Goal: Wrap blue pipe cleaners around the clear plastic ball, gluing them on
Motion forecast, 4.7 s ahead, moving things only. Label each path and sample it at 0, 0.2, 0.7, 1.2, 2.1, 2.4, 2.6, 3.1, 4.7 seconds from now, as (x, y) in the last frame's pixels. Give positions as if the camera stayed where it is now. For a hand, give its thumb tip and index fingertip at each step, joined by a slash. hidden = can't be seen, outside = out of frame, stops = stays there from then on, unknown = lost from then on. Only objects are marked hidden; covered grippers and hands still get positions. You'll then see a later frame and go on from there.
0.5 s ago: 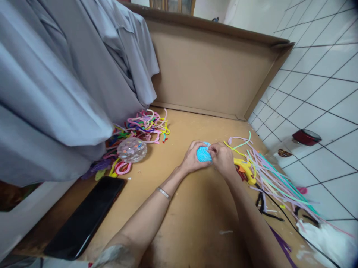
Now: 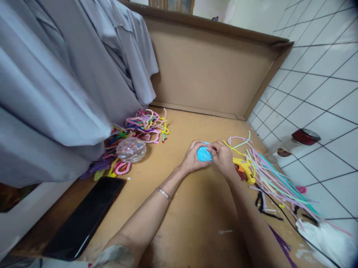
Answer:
right hand: (210, 148)/(206, 151) (210, 148)/(206, 150) (209, 147)/(207, 149) (215, 146)/(209, 146) (206, 146)/(203, 149) (229, 144)/(229, 139) (236, 150)/(234, 144) (209, 144)/(208, 145) (208, 149)/(208, 146)

